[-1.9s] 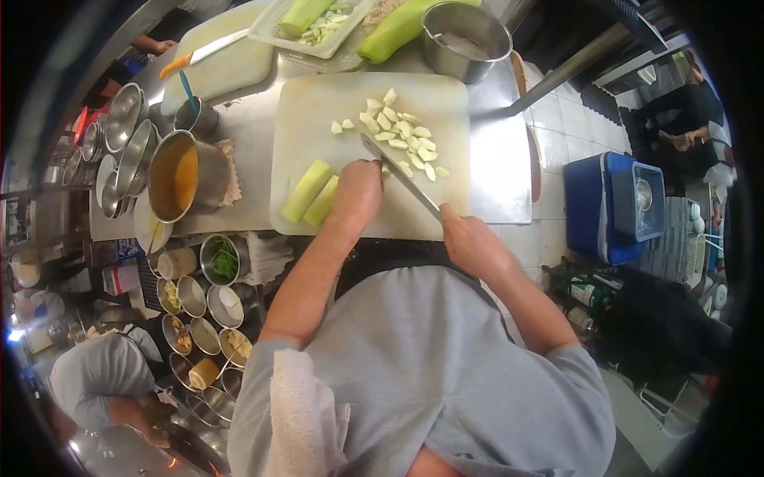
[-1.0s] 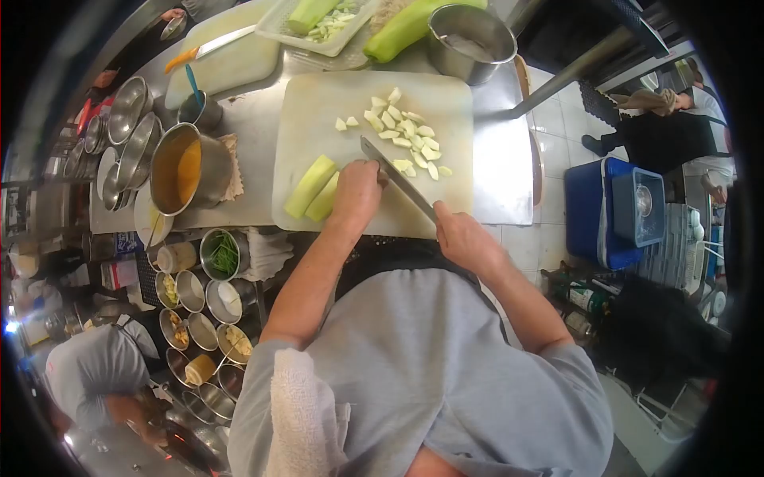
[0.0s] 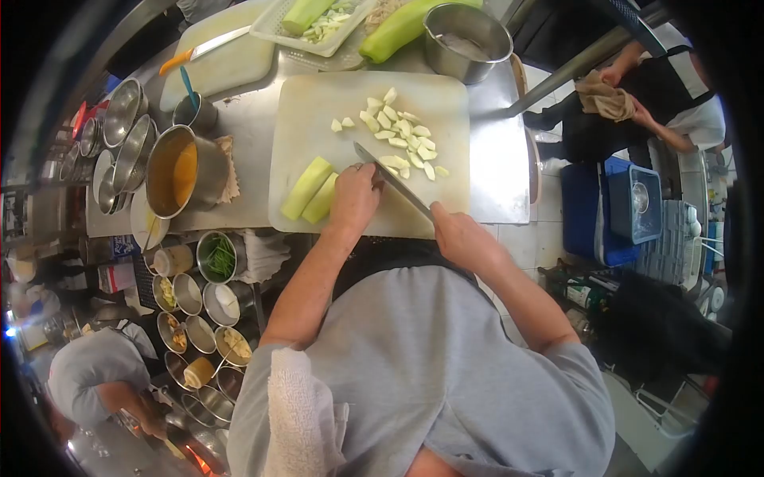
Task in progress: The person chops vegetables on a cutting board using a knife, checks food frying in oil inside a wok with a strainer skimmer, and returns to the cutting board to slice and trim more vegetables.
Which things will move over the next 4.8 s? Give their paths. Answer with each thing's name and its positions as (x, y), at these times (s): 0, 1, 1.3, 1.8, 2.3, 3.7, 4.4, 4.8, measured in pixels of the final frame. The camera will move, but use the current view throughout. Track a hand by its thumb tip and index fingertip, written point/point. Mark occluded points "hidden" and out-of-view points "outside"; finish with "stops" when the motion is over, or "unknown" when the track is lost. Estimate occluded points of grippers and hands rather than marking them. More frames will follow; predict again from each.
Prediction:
cleaver with wooden handle: (396, 184) (398, 189) (388, 182) (408, 196) (415, 181) (388, 185) (379, 186) (378, 189)
peeled green gourd strip: (320, 199) (320, 199) (320, 199) (332, 191) (379, 190) (366, 184) stops
left hand: (379, 183)/(374, 176) (376, 186)/(374, 180) (376, 188)/(376, 181) (325, 216)/(323, 197) (368, 209)/(366, 192) (359, 192)/(359, 178) (360, 195)/(355, 184) (363, 198)/(358, 184)
right hand: (439, 225)/(441, 216) (450, 234)/(453, 225) (433, 223)/(438, 214) (452, 238)/(455, 226) (454, 222)/(459, 214) (442, 231)/(441, 222) (427, 227)/(428, 218) (423, 229)/(425, 220)

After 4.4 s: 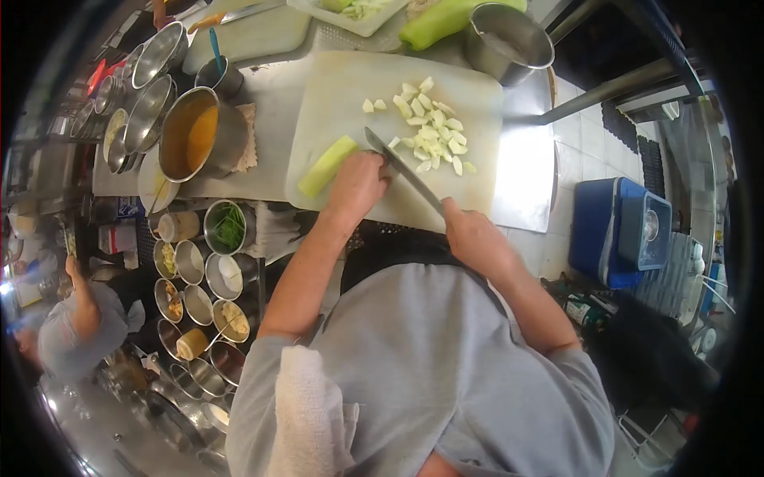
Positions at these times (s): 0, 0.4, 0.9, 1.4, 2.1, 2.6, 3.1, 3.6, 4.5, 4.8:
cleaver with wooden handle: (407, 174) (406, 177) (425, 167) (422, 171) (414, 174) (410, 172) (410, 176) (412, 175) (419, 179) (413, 173)
peeled green gourd strip: (384, 167) (386, 171) (392, 169) (398, 168) (392, 172) (391, 176) (389, 169) (382, 175) (402, 171) (399, 171)
left hand: (385, 181)/(381, 169) (387, 184)/(385, 169) (395, 176)/(396, 162) (390, 173)/(389, 167) (394, 178)/(388, 163) (389, 180)/(389, 172) (389, 176)/(389, 169) (385, 182)/(386, 173) (389, 181)/(397, 175) (389, 179)/(399, 173)
right hand: (451, 223)/(453, 214) (446, 224)/(449, 215) (465, 214)/(463, 201) (462, 221)/(463, 213) (457, 227)/(458, 218) (451, 218)/(452, 210) (452, 227)/(454, 220) (452, 220)/(454, 211) (464, 233)/(468, 225) (455, 222)/(457, 215)

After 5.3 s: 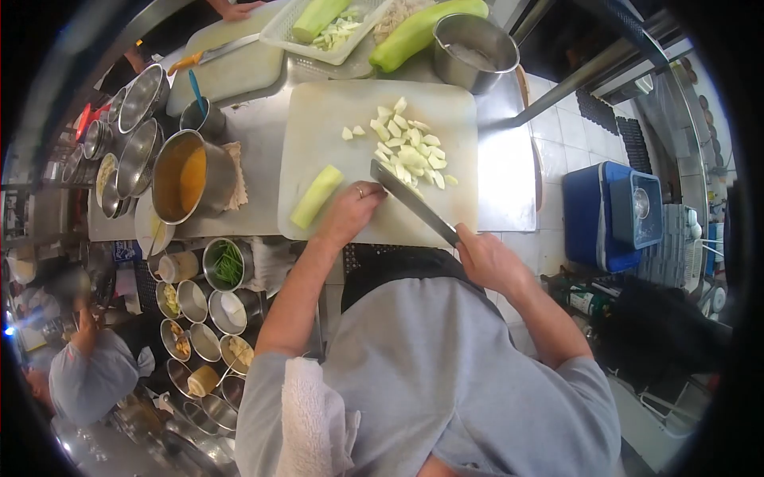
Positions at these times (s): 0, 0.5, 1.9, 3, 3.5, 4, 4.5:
cleaver with wooden handle: (414, 203) (405, 187) (381, 196) (366, 196) (379, 183) (377, 188) (373, 196)
peeled green gourd strip: (316, 197) (316, 197) (359, 190) (352, 195) (347, 206) (356, 196) (355, 193)
left hand: (372, 206)/(383, 198) (376, 199)/(385, 191) (352, 198)/(353, 187) (350, 202)/(346, 195) (337, 210)/(343, 195) (350, 206)/(349, 187) (344, 198)/(348, 198)
right hand: (462, 248)/(466, 241) (447, 229)/(449, 218) (431, 242)/(427, 233) (410, 236)/(412, 226) (421, 219)/(424, 210) (419, 231)/(422, 223) (424, 238)/(424, 232)

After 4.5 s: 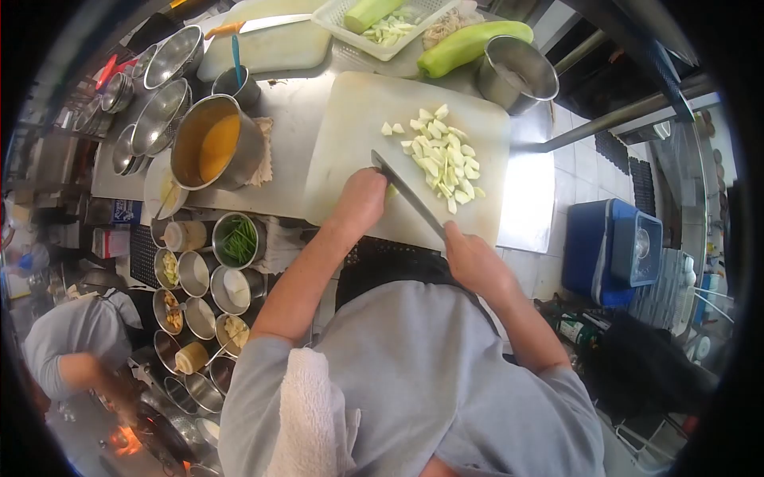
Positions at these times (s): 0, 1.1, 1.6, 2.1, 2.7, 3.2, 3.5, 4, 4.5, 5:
cleaver with wooden handle: (408, 194) (393, 191) (383, 191) (379, 194) (418, 177) (419, 181) (415, 190) (420, 197) (406, 187) (407, 192)
peeled green gourd strip: (389, 188) (376, 196) (372, 198) (370, 202) (372, 200) (389, 194) (383, 201) (397, 186) (393, 187) (388, 187)
left hand: (377, 192)/(380, 192) (368, 208)/(374, 203) (366, 210)/(373, 201) (368, 211)/(369, 205) (367, 215)/(375, 203) (377, 207)/(381, 199) (372, 211)/(379, 204) (379, 192)/(386, 188) stops
right hand: (451, 243)/(452, 237) (435, 236)/(437, 229) (426, 235)/(427, 228) (424, 238)/(426, 231) (454, 219)/(457, 213) (455, 230)/(457, 222) (453, 228)/(455, 220) (471, 249)/(470, 242) (452, 233)/(451, 226) (453, 240)/(452, 232)

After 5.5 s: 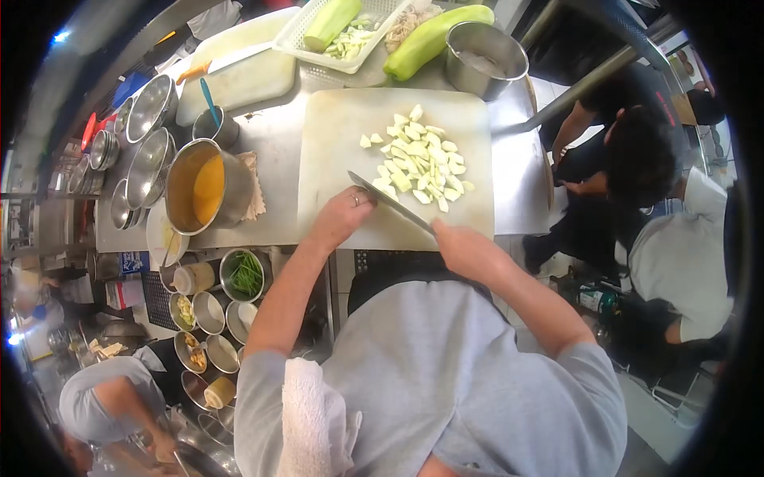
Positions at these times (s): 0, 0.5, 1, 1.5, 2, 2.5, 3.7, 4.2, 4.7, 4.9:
cleaver with wooden handle: (393, 204) (401, 204) (415, 171) (457, 203) (482, 164) (502, 190) (448, 170) (381, 62) (483, 126) (468, 126)
pile of chopped gourd pieces: (421, 160) (421, 160) (416, 157) (423, 152) (442, 167) (450, 168) (457, 101) (409, 83) (409, 83) (432, 127)
left hand: (363, 212)/(372, 206) (365, 208)/(371, 204) (340, 174)/(342, 162) (415, 193)/(412, 159) (431, 204)/(404, 152) (467, 204)/(417, 161) (438, 114)/(418, 92) (357, 20)/(353, 19) (399, 41)/(399, 40) (422, 133)/(420, 101)
right hand: (444, 240)/(444, 234) (451, 243)/(454, 233) (477, 216)/(471, 196) (503, 237)/(509, 221) (509, 216)/(507, 195) (516, 228)/(512, 229) (451, 196)/(449, 200) (384, 73)/(385, 78) (497, 175)/(506, 174) (489, 177)/(492, 169)

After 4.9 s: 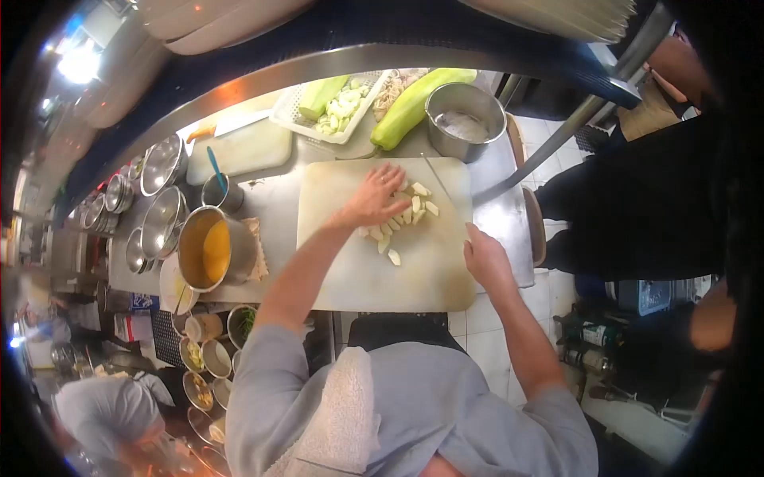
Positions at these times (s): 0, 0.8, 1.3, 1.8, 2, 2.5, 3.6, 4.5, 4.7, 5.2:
cleaver with wooden handle: (446, 194) (467, 251) (449, 248) (432, 252) (407, 260) (397, 256) (388, 138) (468, 267) stops
pile of chopped gourd pieces: (398, 216) (409, 258) (399, 273) (396, 274) (387, 262) (381, 245) hidden (344, 114) stops
left hand: (405, 204)/(403, 172) (403, 249)/(390, 206) (406, 252)/(401, 227) (419, 275)/(378, 228) (412, 251)/(378, 223) (397, 235)/(381, 222) (328, 83)/(326, 83) (393, 232)/(394, 223) (400, 233)/(394, 220) (401, 223)/(394, 212)
right hand: (467, 242)/(470, 233) (484, 287)/(479, 289) (465, 284)/(463, 284) (444, 288)/(446, 292) (419, 292)/(423, 299) (405, 292)/(409, 299) (398, 167)/(397, 170) (484, 304)/(479, 298) stops

